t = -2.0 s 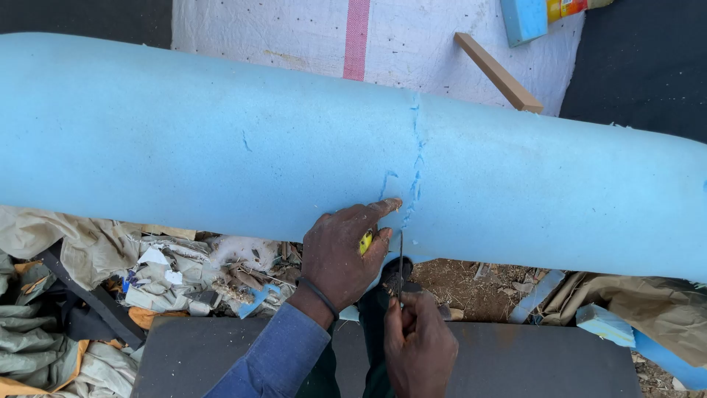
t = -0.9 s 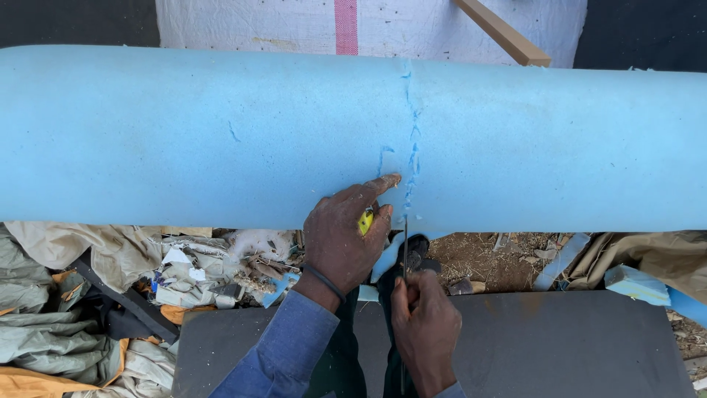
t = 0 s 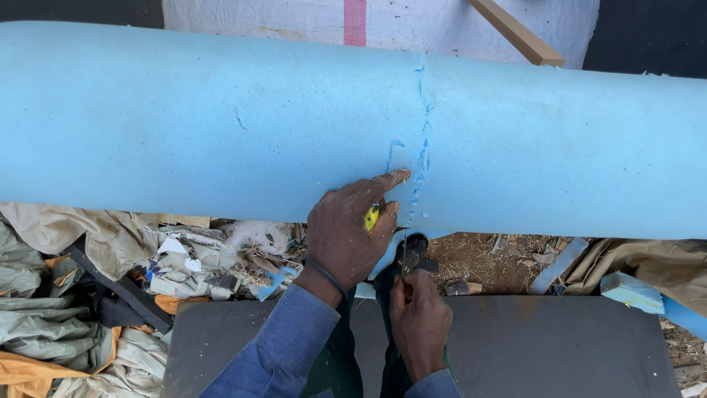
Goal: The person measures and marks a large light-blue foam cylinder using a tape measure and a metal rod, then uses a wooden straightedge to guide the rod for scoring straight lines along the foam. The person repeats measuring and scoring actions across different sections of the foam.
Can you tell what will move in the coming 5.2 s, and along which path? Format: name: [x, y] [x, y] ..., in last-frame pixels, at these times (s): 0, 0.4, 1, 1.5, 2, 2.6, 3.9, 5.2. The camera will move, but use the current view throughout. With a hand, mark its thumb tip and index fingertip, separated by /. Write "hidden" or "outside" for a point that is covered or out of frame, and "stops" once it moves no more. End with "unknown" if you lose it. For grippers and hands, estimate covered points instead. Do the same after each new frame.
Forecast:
yellow tape measure: [372, 216] [369, 209] [436, 361] outside outside [464, 219] [501, 96] [487, 80]
thin metal hacksaw blade: [404, 263] [409, 273] [634, 395] outside outside [706, 220] [552, 111] [578, 144]
left hand: [391, 209]/[405, 173] [393, 201]/[403, 172] [535, 369]/[471, 262] outside outside/[497, 376] [371, 234]/[364, 224] [407, 87]/[405, 80] [378, 93]/[375, 83]
right hand: [399, 282]/[406, 293] [410, 294]/[416, 299] [565, 380]/[534, 345] outside outside [651, 203]/[636, 196] [540, 122]/[532, 99] [543, 146]/[556, 154]

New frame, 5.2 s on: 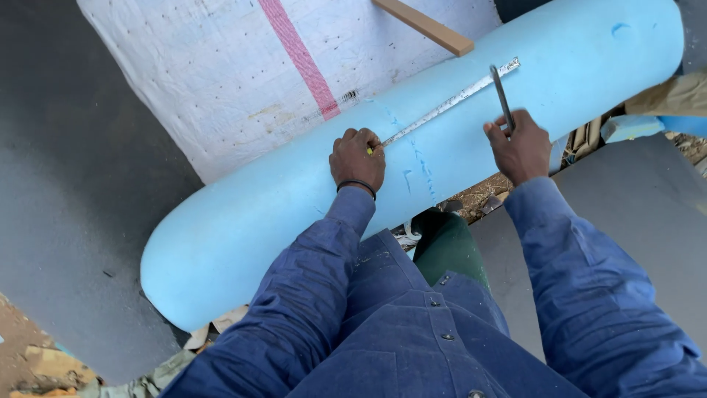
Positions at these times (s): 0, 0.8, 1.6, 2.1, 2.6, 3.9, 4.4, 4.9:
yellow tape measure: [436, 112] [434, 112] [429, 115] [430, 99] stops
thin metal hacksaw blade: [508, 116] [542, 102] [525, 42] [496, 46] [496, 49] [627, 21] [582, 42] [582, 40]
left hand: [378, 151]/[375, 148] [375, 148]/[373, 145] [374, 149]/[374, 146] [385, 125]/[384, 122] [386, 122]/[385, 118] stops
right hand: [489, 128]/[499, 126] [510, 112]/[519, 117] [518, 63]/[512, 61] [495, 65]/[490, 65] [488, 65]/[487, 67] outside/[572, 11] [531, 38]/[523, 43] [532, 37]/[522, 42]

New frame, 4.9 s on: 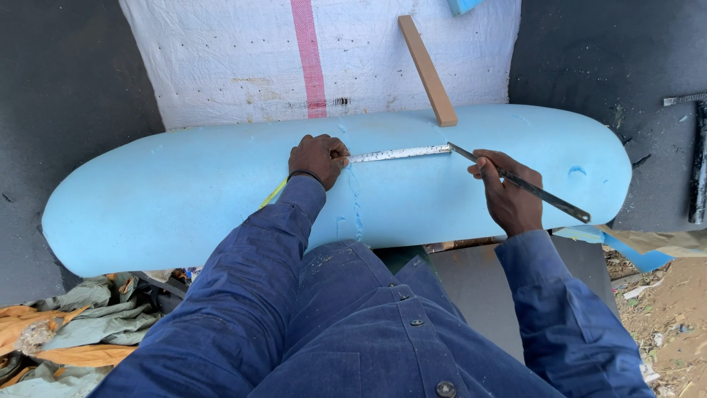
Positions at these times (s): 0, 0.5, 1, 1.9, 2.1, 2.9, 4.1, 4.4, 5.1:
yellow tape measure: [392, 154] [393, 159] [395, 199] [401, 195] [397, 194] [394, 195] [398, 230] stops
thin metal hacksaw blade: [517, 181] [547, 231] [502, 247] [494, 254] [493, 261] [471, 238] [483, 283] [482, 282] [477, 281]
left hand: [341, 158]/[344, 155] [344, 166]/[343, 164] [350, 205]/[353, 204] [352, 198]/[354, 196] [349, 198]/[351, 195] [347, 204]/[346, 202] [354, 235]/[354, 231] [351, 236]/[353, 232] [349, 230]/[351, 225]
right hand: [479, 158]/[474, 155] [510, 198]/[502, 193] [507, 234]/[496, 198] [492, 264]/[495, 262] [491, 268]/[496, 265] [473, 250]/[474, 247] [481, 287]/[488, 289] [480, 287]/[488, 290] [474, 284]/[482, 289]

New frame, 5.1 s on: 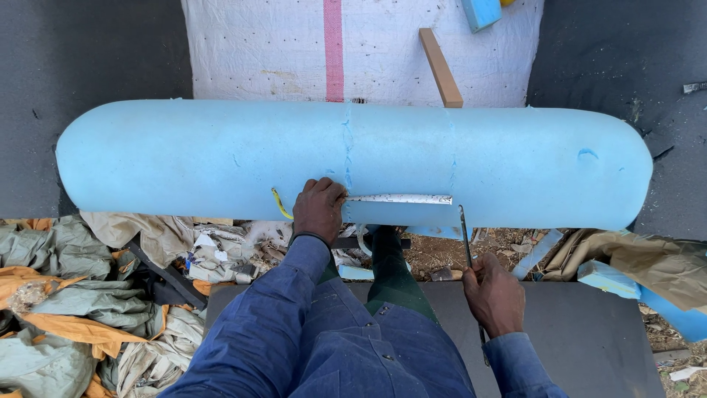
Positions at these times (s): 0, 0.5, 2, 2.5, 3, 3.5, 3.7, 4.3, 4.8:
yellow tape measure: [389, 198] [391, 197] [391, 197] [390, 219] [389, 214] [390, 216] stops
thin metal hacksaw blade: [471, 265] [461, 259] [452, 255] [457, 283] [455, 279] [452, 273] [448, 268] [444, 260] [438, 264]
left hand: [340, 196]/[343, 192] [342, 194]/[343, 197] [342, 194]/[342, 196] [347, 213]/[348, 209] [343, 217]/[345, 212] [344, 215]/[344, 216] stops
right hand: [467, 268]/[476, 276] [456, 264]/[464, 264] [451, 259]/[457, 260] [455, 289]/[462, 292] [454, 282]/[458, 286] [448, 279]/[456, 281] [446, 274]/[453, 276] [441, 273]/[446, 275] [436, 275]/[439, 277]

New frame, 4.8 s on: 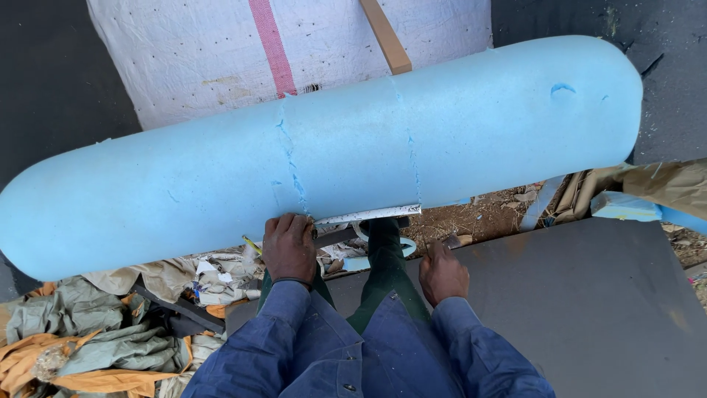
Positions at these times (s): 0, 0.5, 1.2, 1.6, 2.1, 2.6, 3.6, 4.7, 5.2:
yellow tape measure: [360, 216] [360, 216] [385, 220] [461, 112] [435, 69] [416, 69] [443, 88] [449, 87] [451, 86]
thin metal hacksaw blade: [426, 247] [422, 245] [456, 257] [529, 228] [496, 199] [422, 120] [582, 151] [582, 105] [637, 117]
left hand: [307, 224]/[308, 226] [306, 224]/[307, 227] [329, 231]/[329, 220] [396, 127]/[399, 131] [378, 99]/[381, 92] [361, 103]/[362, 99] [387, 107]/[389, 103] [389, 103]/[392, 98] [390, 103]/[394, 97]
right hand: [427, 258]/[431, 260] [424, 259]/[428, 256] [456, 269]/[461, 274] [528, 243]/[531, 234] [496, 214]/[495, 188] [437, 138]/[420, 119] [592, 172]/[581, 144] [594, 116]/[570, 88] [630, 112]/[597, 95]

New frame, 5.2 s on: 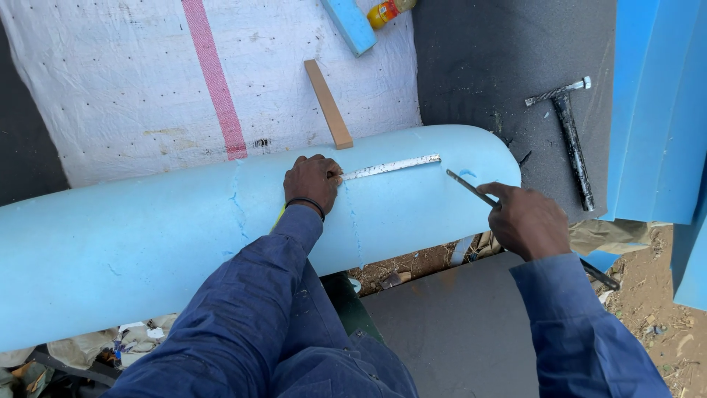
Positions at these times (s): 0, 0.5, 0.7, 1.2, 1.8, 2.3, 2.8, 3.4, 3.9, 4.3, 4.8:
yellow tape measure: [383, 168] [378, 159] [376, 146] [377, 151] [375, 150] [373, 151] [398, 217] [392, 213] [393, 211] [393, 213] [381, 179]
thin metal hacksaw blade: [508, 212] [520, 201] [511, 195] [499, 155] [493, 143] [521, 160] [480, 264] [486, 253] [472, 235] [508, 298] [499, 258]
left hand: [333, 179]/[337, 174] [333, 172]/[334, 168] [333, 156]/[334, 153] [336, 165]/[337, 158] [337, 164]/[335, 157] [335, 163]/[334, 159] [347, 229]/[350, 225] [343, 223]/[346, 220] [346, 224]/[347, 222] [344, 226]/[346, 225] [332, 190]/[335, 184]
right hand: [503, 210]/[484, 192] [509, 194]/[488, 179] [500, 190]/[487, 177] [495, 146]/[485, 140] [471, 137]/[454, 134] [513, 148]/[495, 153] [480, 269]/[483, 263] [488, 260]/[487, 251] [476, 243]/[473, 237] [503, 292]/[498, 283] [496, 256]/[494, 245]

